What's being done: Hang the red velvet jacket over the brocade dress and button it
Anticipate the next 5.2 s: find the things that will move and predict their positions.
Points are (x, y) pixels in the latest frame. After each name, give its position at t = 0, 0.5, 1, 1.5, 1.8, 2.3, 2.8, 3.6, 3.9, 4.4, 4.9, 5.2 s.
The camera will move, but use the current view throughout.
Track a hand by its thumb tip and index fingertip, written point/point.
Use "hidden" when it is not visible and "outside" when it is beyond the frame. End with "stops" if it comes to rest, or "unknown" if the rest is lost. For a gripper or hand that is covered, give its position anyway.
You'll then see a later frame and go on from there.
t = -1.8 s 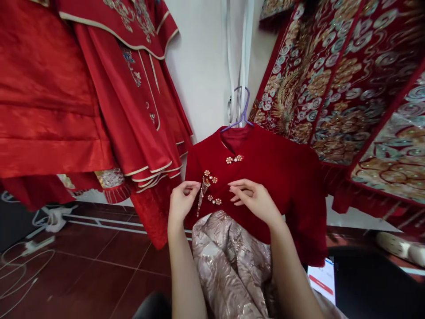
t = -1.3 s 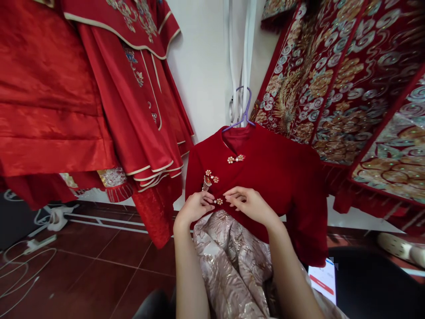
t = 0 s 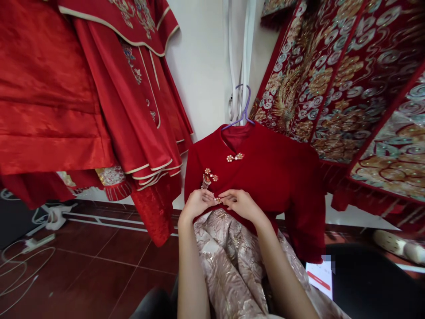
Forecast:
red velvet jacket: (252, 175) (253, 176) (253, 176) (254, 176) (255, 175) (254, 176) (253, 176) (259, 177) (263, 177) (258, 183) stops
left hand: (220, 203)/(215, 199) (219, 202)/(215, 200) (220, 197)/(219, 199) (209, 176)/(209, 175) (205, 176)/(207, 175) (209, 176)/(212, 176) (211, 178)/(214, 176) (240, 159)/(240, 159) (243, 161)/(244, 163) (242, 155)/(241, 158) (241, 161)/(242, 161) (242, 155)/(241, 157)
right hand: (223, 200)/(219, 197) (222, 200)/(218, 198) (222, 203)/(222, 200) (232, 208)/(235, 206) (234, 206)/(237, 204) (236, 213)/(240, 209) (231, 214)/(235, 211) (239, 219)/(241, 216) (242, 217)/(244, 215) (253, 159)/(252, 159) (261, 155)/(260, 156) (254, 139)/(264, 122)

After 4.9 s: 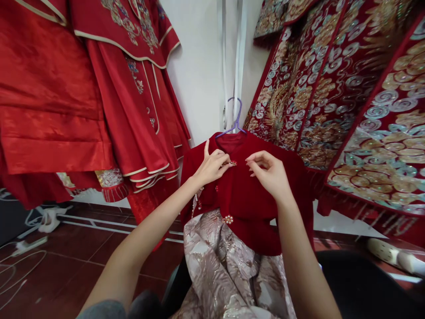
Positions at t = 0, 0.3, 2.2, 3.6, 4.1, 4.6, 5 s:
red velvet jacket: (246, 188) (248, 188) (293, 231) (192, 204) stops
pale pink brocade dress: (226, 261) (226, 261) (226, 261) (232, 246) (233, 243) (233, 244) (231, 237)
left hand: (232, 167)/(233, 167) (233, 162)/(232, 163) (193, 189)/(196, 184) (202, 161)/(204, 162) (203, 155)/(206, 156) (203, 156)/(204, 157) unknown
right hand: (248, 162)/(248, 162) (244, 147)/(253, 132) unknown

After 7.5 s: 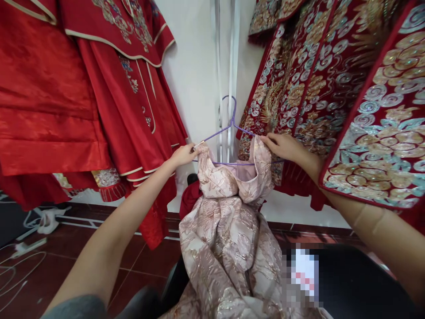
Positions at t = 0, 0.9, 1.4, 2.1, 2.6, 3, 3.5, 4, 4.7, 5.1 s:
red velvet jacket: (189, 198) (189, 198) (190, 199) (274, 216) (277, 215) (277, 212) (245, 160) (249, 156) (249, 175) (252, 194)
pale pink brocade dress: (228, 237) (217, 247) stops
left hand: (202, 151)/(197, 154) (184, 179)/(178, 181) (191, 190)/(190, 192) (189, 184)/(189, 189) (191, 187)/(188, 190) (185, 158)/(182, 162) (178, 139)/(178, 142) (187, 155)/(184, 151) (215, 166)/(218, 161) (210, 171)/(210, 164)
right hand: (262, 139)/(265, 145) (297, 172)/(297, 157) (265, 207)/(264, 206) (279, 186)/(272, 191) (287, 184)/(285, 183) (296, 168)/(294, 165) (315, 145)/(306, 137) (288, 169)/(307, 167) (215, 179)/(217, 185) (228, 165)/(235, 152)

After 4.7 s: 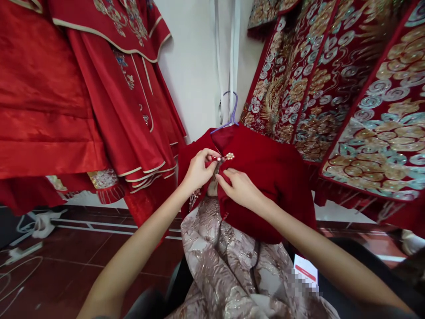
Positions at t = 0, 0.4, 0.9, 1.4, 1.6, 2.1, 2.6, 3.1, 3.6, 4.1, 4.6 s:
red velvet jacket: (252, 173) (256, 192) (253, 188) (251, 191) (250, 190) (248, 188) (248, 185) (249, 184) (248, 184) (250, 184) (247, 169)
left hand: (217, 164)/(220, 159) (211, 169)/(211, 162) (228, 166)/(227, 159) (224, 167)/(225, 159) (224, 166)/(226, 160) (228, 167)/(227, 160) (231, 163)/(226, 163) (233, 163)/(226, 162) (229, 162)/(228, 161) (233, 171)/(230, 165) (222, 185)/(226, 182)
right hand: (217, 177)/(220, 184) (230, 162)/(237, 149) (235, 162)/(234, 158) (235, 161)/(232, 158) (235, 162)/(231, 159) (236, 159)/(232, 155) (237, 160)/(230, 156) (234, 160)/(231, 153) (231, 161)/(235, 145) (235, 162)/(236, 151) (231, 187)/(232, 181)

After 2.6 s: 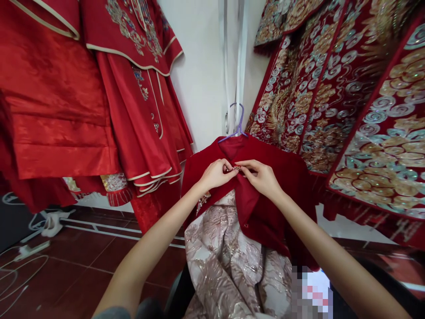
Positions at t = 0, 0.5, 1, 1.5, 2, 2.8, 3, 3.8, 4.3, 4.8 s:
red velvet jacket: (254, 195) (255, 194) (254, 193) (255, 194) (252, 178) (248, 183) (248, 183) (248, 184) stops
left hand: (236, 172)/(231, 171) (239, 172)/(231, 170) (235, 170)/(234, 169) (238, 180)/(235, 173) (227, 193)/(231, 190) (212, 191)/(205, 186) (209, 190)/(207, 183) (208, 188)/(207, 183) (207, 189)/(208, 185) (207, 190)/(209, 186)
right hand: (242, 169)/(236, 165) (239, 169)/(236, 162) (236, 169)/(240, 154) (240, 171)/(241, 160) (236, 196)/(237, 190) (215, 196)/(216, 192) (212, 192)/(213, 187) (214, 186)/(212, 184) stops

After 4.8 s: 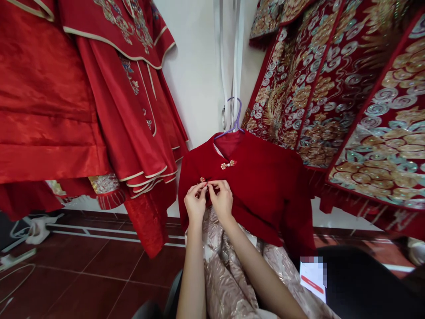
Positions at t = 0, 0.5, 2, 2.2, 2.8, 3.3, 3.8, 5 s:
left hand: (206, 188)/(207, 183) (206, 190)/(204, 182) (202, 203)/(194, 184) (200, 200)/(192, 182) (216, 204)/(205, 188) (215, 204)/(203, 187) (215, 209)/(212, 203) (212, 200)/(212, 200)
right hand: (212, 185)/(210, 184) (217, 189)/(215, 185) (227, 223)/(230, 213) (227, 222)/(231, 214) (231, 216)/(230, 209) (216, 202)/(210, 194) (221, 205)/(217, 198) (216, 204)/(213, 202)

